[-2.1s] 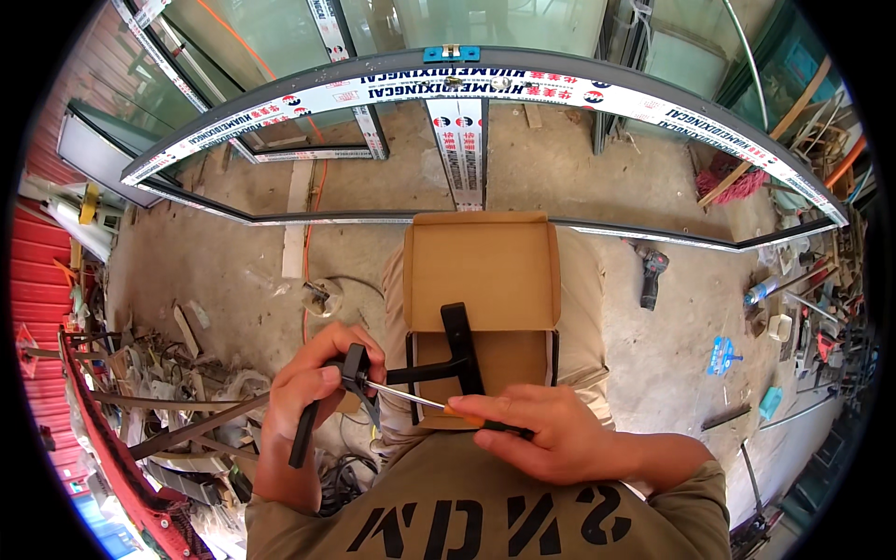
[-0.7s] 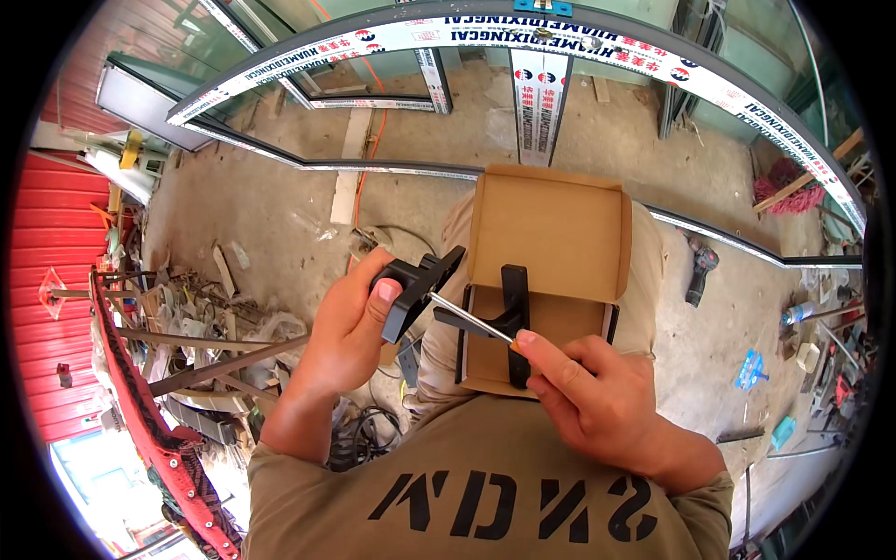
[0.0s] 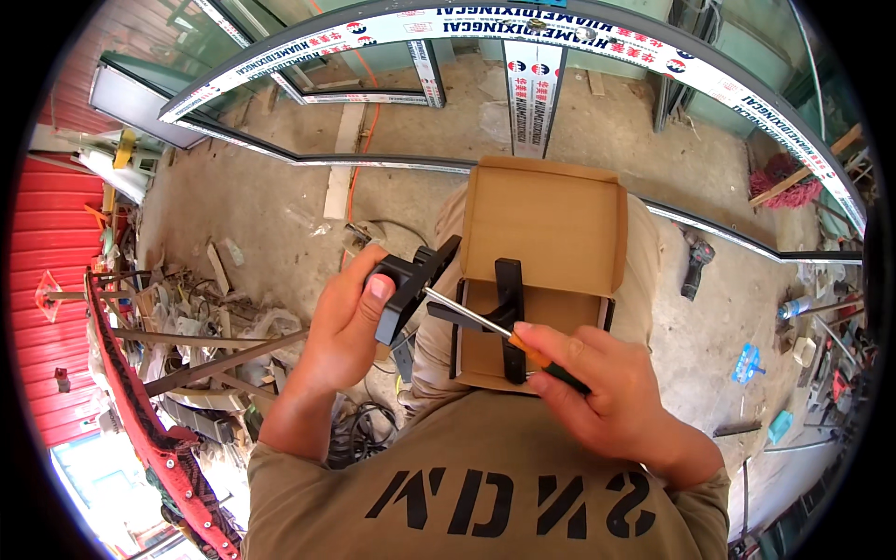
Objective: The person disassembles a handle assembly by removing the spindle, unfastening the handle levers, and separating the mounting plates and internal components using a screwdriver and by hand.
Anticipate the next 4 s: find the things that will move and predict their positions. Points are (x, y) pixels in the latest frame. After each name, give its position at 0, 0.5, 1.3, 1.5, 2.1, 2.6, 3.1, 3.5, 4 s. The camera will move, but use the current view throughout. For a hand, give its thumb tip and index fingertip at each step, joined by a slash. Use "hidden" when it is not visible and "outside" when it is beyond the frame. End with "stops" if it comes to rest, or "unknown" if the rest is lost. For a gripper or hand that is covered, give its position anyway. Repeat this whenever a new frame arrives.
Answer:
black lever handle with metal-backed plate: (417, 286) (416, 233) (455, 237) (453, 232) (469, 231) (460, 252) (507, 282) (525, 285) (533, 287)
screwdriver with orange and green grip: (512, 337) (549, 240) (568, 243) (561, 243) (573, 250) (590, 246) (543, 250) (563, 257) (578, 262)
left hand: (388, 272)/(398, 289) (355, 239)/(393, 266) (381, 236)/(433, 271) (395, 235)/(447, 250) (406, 229)/(443, 196) (404, 225)/(448, 215) (453, 260)/(511, 247) (476, 246)/(528, 249) (480, 251)/(535, 252)
right hand: (542, 381)/(527, 328) (533, 291)/(553, 255) (519, 291)/(540, 251) (519, 285)/(541, 249) (534, 285)/(558, 248) (554, 287)/(545, 280) (560, 272)/(513, 306) (577, 272)/(503, 315) (592, 278)/(511, 309)

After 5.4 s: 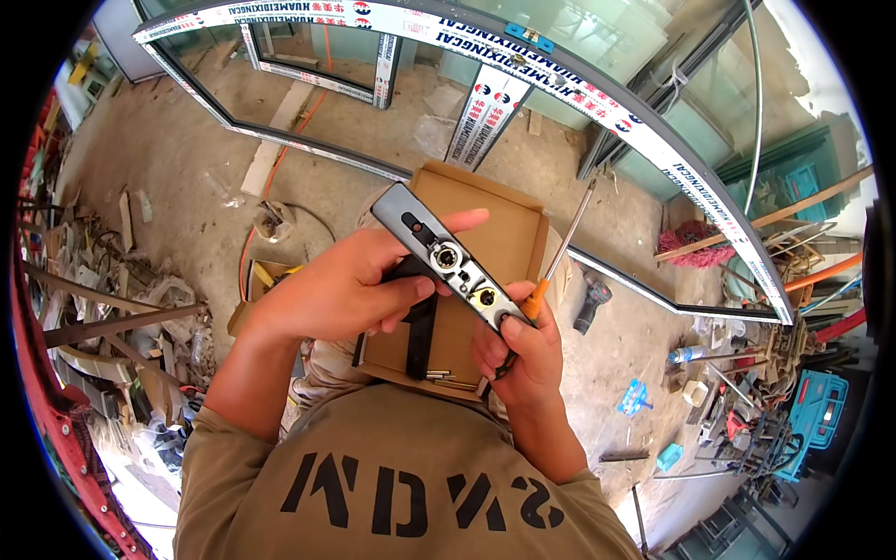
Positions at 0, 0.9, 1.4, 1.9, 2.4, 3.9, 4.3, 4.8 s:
black lever handle with metal-backed plate: (454, 269) (450, 266) (446, 291) (449, 294) (450, 293) (437, 253) (447, 268) (444, 275)
screwdriver with orange and green grip: (543, 283) (542, 281) (494, 279) (485, 275) (499, 277) (537, 299) (576, 291) (575, 292)
left hand: (423, 295)/(469, 225) (430, 287)/(459, 240) (425, 309)/(455, 261) (428, 301)/(465, 259) (426, 300)/(467, 261) (384, 241)/(423, 216) (405, 248)/(449, 237) (414, 268)/(453, 262)
right hand: (508, 323)/(501, 293) (512, 323)/(501, 296) (501, 290)/(457, 316) (490, 290)/(443, 320) (499, 305)/(447, 300) (496, 318)/(495, 309) (521, 306)/(522, 300) (528, 316)/(526, 305)

